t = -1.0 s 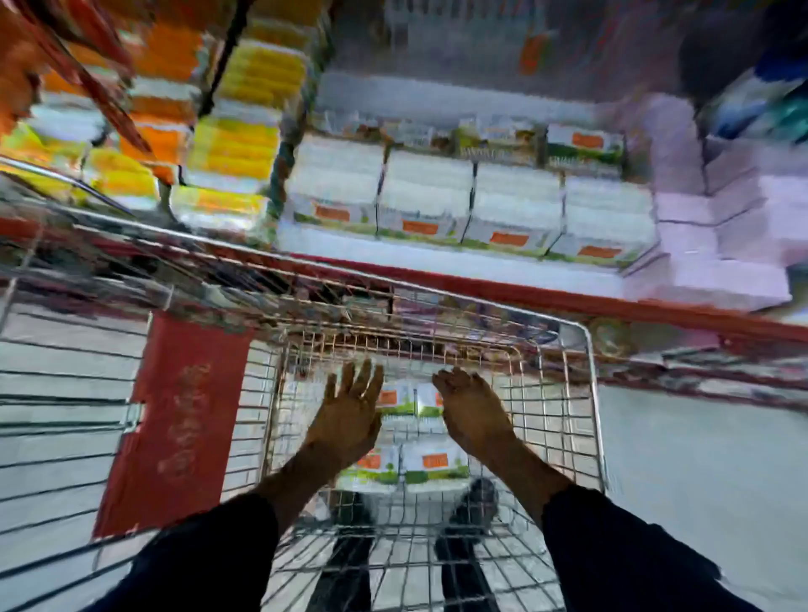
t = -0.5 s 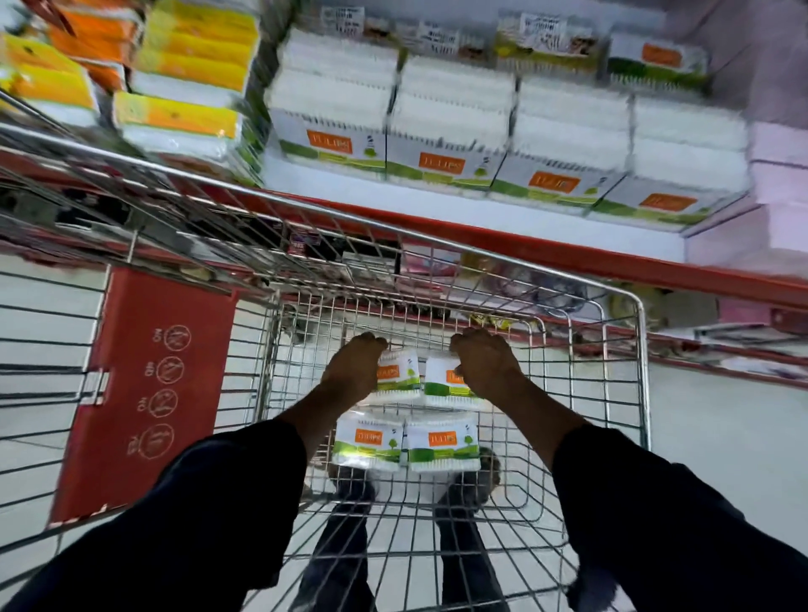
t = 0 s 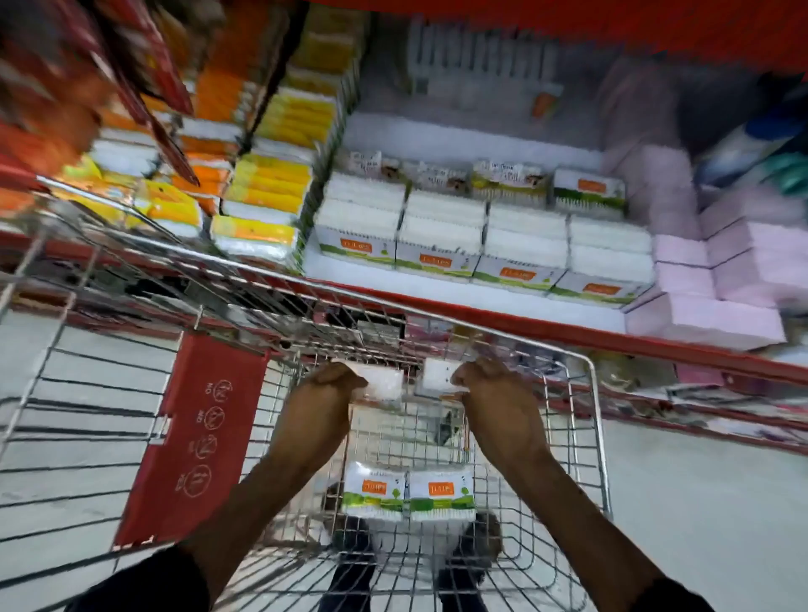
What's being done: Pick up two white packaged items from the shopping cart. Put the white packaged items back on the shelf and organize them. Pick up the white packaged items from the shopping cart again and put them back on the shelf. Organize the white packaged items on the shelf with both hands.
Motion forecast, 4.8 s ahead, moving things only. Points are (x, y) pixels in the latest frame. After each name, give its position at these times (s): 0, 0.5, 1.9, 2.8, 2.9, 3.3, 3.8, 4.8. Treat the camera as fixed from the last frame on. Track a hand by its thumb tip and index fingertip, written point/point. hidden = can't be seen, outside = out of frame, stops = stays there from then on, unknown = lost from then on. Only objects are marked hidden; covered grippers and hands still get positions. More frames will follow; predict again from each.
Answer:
white cotton swab pack: (375, 382) (343, 247) (349, 258) stops
white cotton swab pack: (443, 377) (440, 250) (436, 273) stops
white cotton swab pack: (374, 492) (374, 492) (374, 492) (383, 474) (387, 454) (455, 350) (584, 278) (551, 290)
white cotton swab pack: (441, 493) (441, 493) (441, 493) (436, 474) (445, 445) (553, 333) (637, 293) (598, 300)
left hand: (335, 407)/(361, 387) (301, 271)/(326, 246) (378, 381)/(375, 327) (358, 479)/(378, 462) (356, 469)/(381, 447) (422, 380)/(442, 359) (536, 299)/(559, 276) (506, 311)/(536, 283)
right hand: (471, 416)/(456, 389) (462, 276)/(458, 254) (446, 383)/(447, 328) (456, 480)/(448, 465) (470, 468)/(456, 447) (594, 388)/(580, 353) (682, 325)/(671, 300) (630, 316)/(617, 291)

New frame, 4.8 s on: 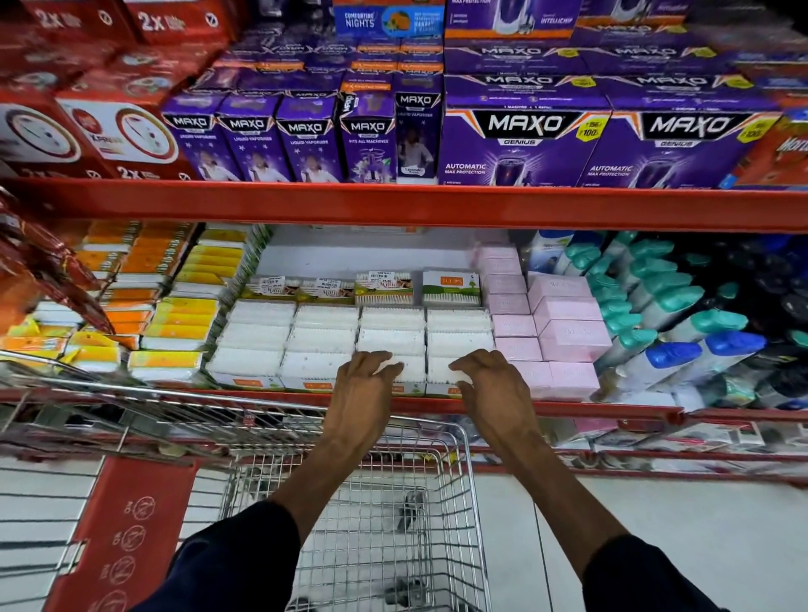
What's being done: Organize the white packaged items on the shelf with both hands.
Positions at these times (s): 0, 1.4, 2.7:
white cotton swab pack: (400, 375) (379, 375) (379, 375)
white cotton swab pack: (453, 375) (472, 377) (472, 377)
left hand: (374, 395)/(396, 369) (228, 388)/(251, 365) (334, 416)/(326, 367)
right hand: (467, 386)/(454, 367) (327, 386)/(306, 370) (404, 398)/(426, 354)

